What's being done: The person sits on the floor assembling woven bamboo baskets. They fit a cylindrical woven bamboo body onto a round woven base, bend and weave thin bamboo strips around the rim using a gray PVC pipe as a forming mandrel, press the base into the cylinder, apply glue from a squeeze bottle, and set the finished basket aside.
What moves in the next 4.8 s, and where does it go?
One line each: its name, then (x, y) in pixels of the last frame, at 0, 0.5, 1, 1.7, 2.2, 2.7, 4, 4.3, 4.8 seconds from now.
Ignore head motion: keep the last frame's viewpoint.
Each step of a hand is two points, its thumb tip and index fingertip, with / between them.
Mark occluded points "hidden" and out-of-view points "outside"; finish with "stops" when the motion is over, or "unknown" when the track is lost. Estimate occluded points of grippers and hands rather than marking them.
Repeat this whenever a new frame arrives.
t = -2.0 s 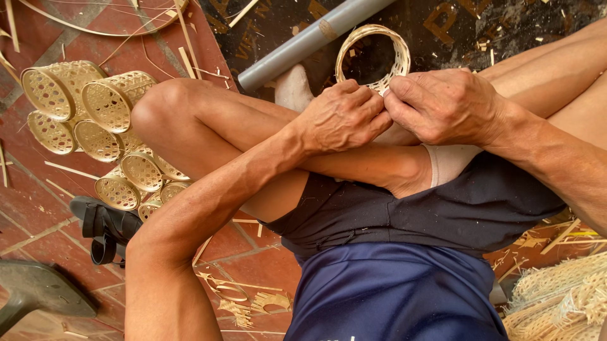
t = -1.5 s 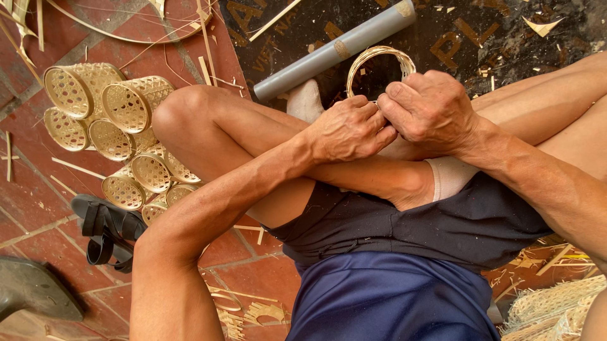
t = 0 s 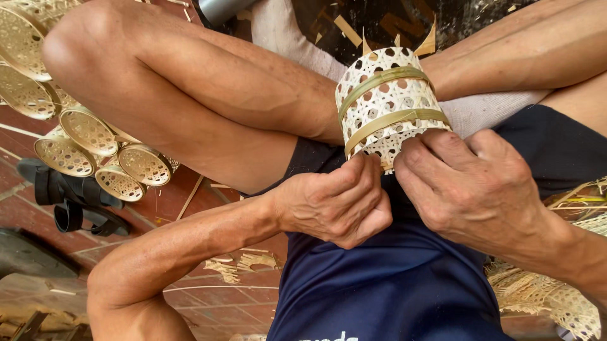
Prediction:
woven bamboo cylinder body: (389, 106) (395, 98) (389, 87) (398, 74) (394, 70) (384, 85) (393, 94) (392, 88) (388, 56)
left hand: (374, 206)/(371, 183) (378, 196)/(376, 176) (374, 167)/(380, 160) (413, 162)/(409, 155) (415, 159)/(408, 153) (385, 164)/(391, 156) (364, 180)/(364, 169) (373, 173)/(369, 167) (371, 146)/(370, 133)
right hand: (414, 173)/(412, 152) (413, 160)/(407, 139) (435, 139)/(433, 130) (455, 81)/(447, 63) (446, 75)/(443, 75) (414, 71)/(423, 75) (400, 159)/(395, 140) (403, 151)/(398, 138) (401, 125)/(398, 103)

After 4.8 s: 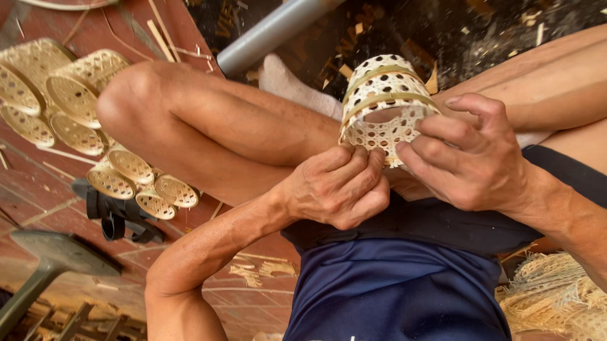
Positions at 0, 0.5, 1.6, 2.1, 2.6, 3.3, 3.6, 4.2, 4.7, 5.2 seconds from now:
woven bamboo cylinder body: (387, 108) (410, 105) (435, 87) stops
thin curved bamboo strip: hidden hidden (498, 74) (486, 173) (417, 291) outside (553, 120) (537, 122) (530, 123) (526, 122)
red-handled pruning shears: hidden outside outside outside outside outside (558, 257) (538, 255) (521, 258) (514, 259)
left hand: (376, 182)/(374, 172) (379, 160)/(386, 155) (384, 121)/(401, 110) (382, 217)/(412, 191) (495, 194)/(506, 190) (556, 174)/(570, 157) (518, 198)/(522, 189) (501, 199)/(502, 193) (490, 204)/(487, 196) (496, 209)/(490, 202)
right hand: (405, 161)/(401, 143) (397, 147)/(405, 138) (496, 107)/(518, 105) (489, 205)/(527, 216) (576, 226)/(606, 217) (584, 241)/outside (517, 258)/(577, 218) (513, 267)/(554, 228) (496, 275)/(523, 230) (493, 265)/(504, 244)

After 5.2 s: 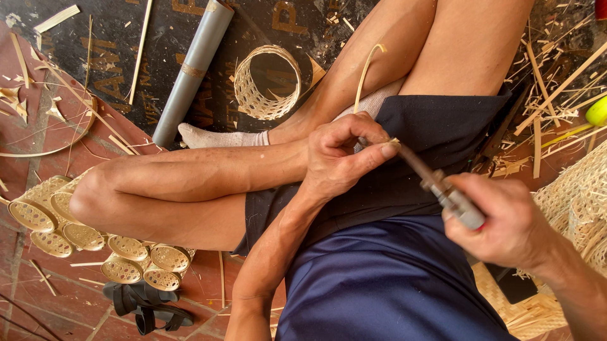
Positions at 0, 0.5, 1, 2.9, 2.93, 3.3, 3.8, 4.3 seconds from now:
woven bamboo cylinder body: (267, 82) (267, 82) (267, 82) (267, 82) (267, 82) (267, 82) (271, 57) (268, 57)
thin curved bamboo strip: (364, 74) (360, 84) (341, 160) (357, 19) (350, 23) (283, 89) (267, 33) (263, 31)
red-handled pruning shears: (446, 192) (481, 136) (523, 71) stops
left hand: (392, 151)/(381, 148) (353, 138)/(353, 127) (303, 211)/(304, 199) (243, 71)/(230, 68) (243, 85)/(230, 79) (290, 195)/(296, 175) (279, 90)/(278, 87) (276, 88)/(278, 88)
right hand: (443, 209)/(441, 185) (532, 44)/(566, 14) (392, 127)/(378, 116) (359, 80)/(360, 69) (357, 86)/(359, 75) (354, 122)/(347, 111) (321, 97)/(317, 96) (318, 101)/(314, 94)

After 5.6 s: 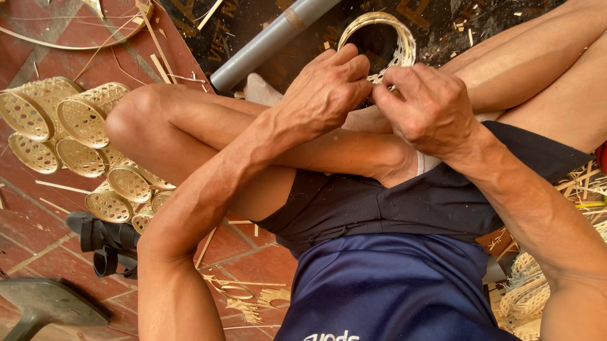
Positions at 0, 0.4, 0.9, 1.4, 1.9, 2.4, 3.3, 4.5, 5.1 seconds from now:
woven bamboo cylinder body: (377, 49) (380, 47) (376, 47) (373, 56) (373, 60) (373, 60) (381, 58) (382, 82) (385, 78)
left hand: (359, 100)/(357, 96) (361, 92)/(352, 91) (361, 96)/(358, 89) (362, 119)/(360, 107) (359, 125)/(357, 111) (359, 120)/(357, 108) (370, 117)/(368, 107) (369, 58)/(367, 32) (367, 51)/(374, 28)
right hand: (388, 97)/(386, 89) (392, 73)/(391, 75) (391, 77)/(398, 84) (390, 99)/(399, 98) (394, 105)/(393, 96) (399, 104)/(401, 102) (398, 103)/(399, 105) (397, 52)/(392, 39) (396, 38)/(416, 45)

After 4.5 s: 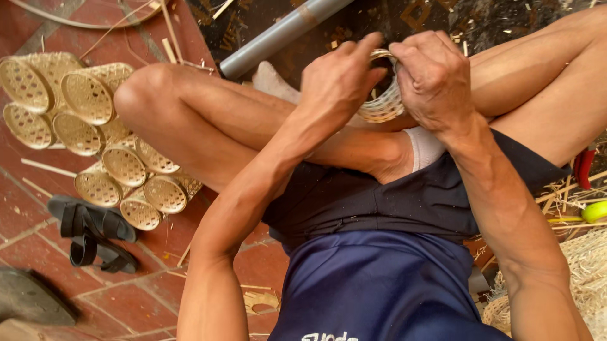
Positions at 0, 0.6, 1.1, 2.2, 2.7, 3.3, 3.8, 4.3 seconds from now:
woven bamboo cylinder body: (384, 87) (386, 86) (384, 68) (384, 68) (388, 93) (381, 93) (384, 72) (387, 66)
left hand: (373, 65)/(373, 40) (371, 59)/(379, 38) (356, 68)/(356, 33) (368, 53)/(375, 31) (373, 119)/(368, 102) (372, 105)/(364, 93) (362, 79)/(359, 45) (361, 71)/(356, 36)
right hand: (399, 61)/(396, 47) (398, 49)/(416, 57) (395, 66)/(405, 44) (404, 52)/(412, 37) (411, 119)/(421, 104) (405, 111)/(420, 92) (405, 76)/(416, 49) (401, 77)/(411, 47)

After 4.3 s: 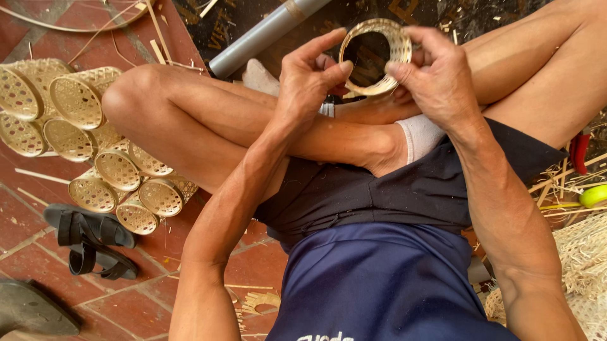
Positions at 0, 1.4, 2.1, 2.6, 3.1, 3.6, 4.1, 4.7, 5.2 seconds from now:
woven bamboo cylinder body: (376, 58) (391, 51) (373, 43) (376, 54) (378, 55) (379, 49) (380, 50) (382, 61) (380, 64)
round woven bamboo base: hidden hidden (394, 52) (379, 48) (379, 46) (381, 43) (381, 44) (382, 61) (380, 66)
left hand: (350, 64)/(343, 29) (368, 67)/(365, 26) (348, 61)/(353, 46) (347, 55)/(347, 43) (356, 60)/(345, 33) (366, 57)/(351, 25) (368, 55)/(353, 31) (361, 82)/(355, 40) (354, 70)/(350, 45)

